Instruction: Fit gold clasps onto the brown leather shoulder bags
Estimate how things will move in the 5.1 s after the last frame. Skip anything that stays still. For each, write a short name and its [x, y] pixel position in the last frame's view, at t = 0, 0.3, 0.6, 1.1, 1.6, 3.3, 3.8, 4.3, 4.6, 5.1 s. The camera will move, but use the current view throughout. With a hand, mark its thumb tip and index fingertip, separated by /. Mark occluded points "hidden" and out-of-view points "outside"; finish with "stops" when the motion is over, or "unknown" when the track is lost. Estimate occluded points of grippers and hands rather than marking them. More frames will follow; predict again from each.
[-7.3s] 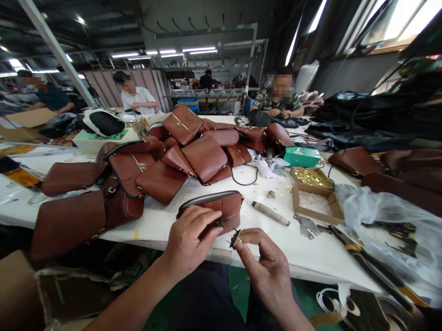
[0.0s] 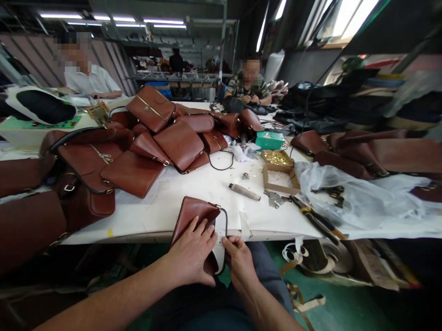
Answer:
brown leather shoulder bag: [197, 234] [200, 233] [199, 235] [200, 233] [199, 231] [202, 224] [200, 231] stops
small metal backing plate: hidden hidden hidden [283, 189] [216, 233] [220, 234] [219, 237] stops
gray-handled hand tool: [244, 192] [244, 192] [244, 192] [244, 192] [244, 192] [244, 192] [241, 195] [227, 217] [227, 220] [240, 221]
left hand: [216, 286]/[219, 235] [209, 295]/[220, 236] [204, 284]/[220, 234] [206, 278]/[219, 232] [206, 277]/[217, 232] [212, 264]/[219, 235] [204, 278]/[221, 237] stops
right hand: [223, 236]/[230, 242] [266, 213]/[266, 212] [275, 197]/[273, 192] [282, 188]/[278, 188] [218, 229]/[218, 236] [230, 217]/[229, 213] [237, 187]/[234, 180] [222, 201]/[226, 213] [217, 207]/[223, 218] [222, 219]/[227, 230]

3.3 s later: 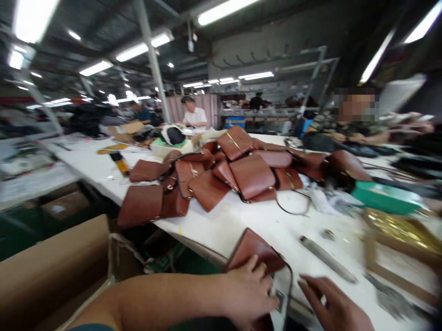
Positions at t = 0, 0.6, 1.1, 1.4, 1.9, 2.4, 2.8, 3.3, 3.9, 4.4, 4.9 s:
brown leather shoulder bag: [257, 271] [253, 279] [250, 274] [249, 274] [252, 278] [251, 312] outside outside outside outside outside
small metal backing plate: [279, 299] [276, 302] [271, 300] [272, 302] [274, 303] [287, 310] [284, 310] [281, 309] [278, 309] [274, 299] [276, 310]
gray-handled hand tool: [327, 259] [317, 261] [293, 283] [294, 287] [314, 301] [306, 330] [303, 317] [298, 298] [306, 299] [320, 304] [345, 270]
left hand: outside/[277, 300] outside/[279, 304] outside/[274, 301] outside/[267, 297] outside/[268, 298] outside/[278, 314] outside/[286, 330] [276, 321]/outside [273, 305]/[267, 317] [274, 308]/[266, 320] [277, 318]/outside
right hand: [298, 284]/[295, 278] [314, 248]/[310, 237] [294, 258]/[296, 277] [288, 264]/[292, 282] [291, 284]/[294, 302] outside outside [304, 276]/[301, 295] [309, 267]/[312, 286] [293, 273]/[298, 292] [317, 253]/[318, 270]

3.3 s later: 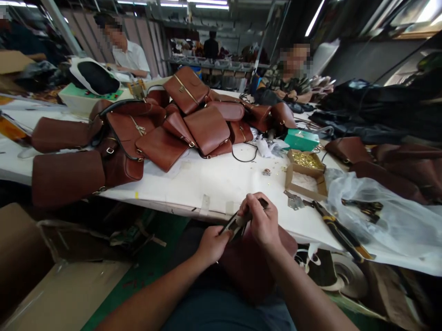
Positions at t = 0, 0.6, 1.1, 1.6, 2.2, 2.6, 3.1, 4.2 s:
brown leather shoulder bag: [254, 257] [251, 247] [250, 252] [249, 253] [249, 248] [244, 260] [245, 254] [227, 243]
small metal backing plate: [235, 224] [234, 225] [231, 220] [232, 226] [248, 221] [245, 247] [249, 242] [239, 230]
gray-handled hand tool: [247, 214] [251, 213] [259, 212] [277, 188] [256, 174] stops
curled white tape strip: [309, 255] [309, 255] [309, 255] [309, 255] [309, 255] [311, 256] [303, 266] [309, 269]
left hand: [232, 232]/[228, 242] [231, 224]/[226, 233] [231, 226]/[225, 235] [232, 231]/[228, 241] [242, 216]/[237, 223] [242, 247]/[230, 250] [248, 238]/[238, 243] [233, 229]/[248, 232]
right hand: [250, 194]/[248, 208] [255, 190]/[255, 202] [243, 195]/[246, 206] [260, 174]/[260, 187] [295, 235]/[263, 228] [330, 251]/[325, 252] [329, 250]/[319, 250] [246, 236]/[250, 244]

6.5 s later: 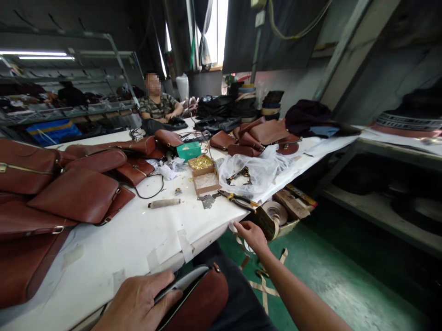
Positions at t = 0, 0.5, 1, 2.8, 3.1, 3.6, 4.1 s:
brown leather shoulder bag: [193, 299] [198, 262] [256, 108] hidden [232, 127] stops
brown leather shoulder bag: hidden hidden hidden outside [99, 250] [115, 238] [115, 238]
right hand: [237, 223]/[241, 228] [203, 282]/[220, 273] [233, 114]/[230, 121] [37, 283]/[52, 258] [137, 231]/[140, 218] [176, 190]/[173, 187] [167, 191]/[169, 192]

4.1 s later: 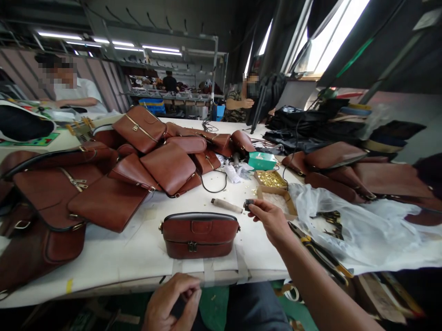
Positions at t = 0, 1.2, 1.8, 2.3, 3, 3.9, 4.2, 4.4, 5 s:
gold clasp: [249, 205] [207, 249] [214, 262] [204, 278] [217, 248] [208, 234] stops
right hand: [249, 205]/[245, 204] [215, 272]/[221, 260] [229, 266]/[224, 280] [214, 299]/[209, 290] [218, 256]/[218, 259] [206, 238]/[205, 242] [210, 240]/[208, 244] [209, 241]/[209, 248] [211, 239]/[211, 245]

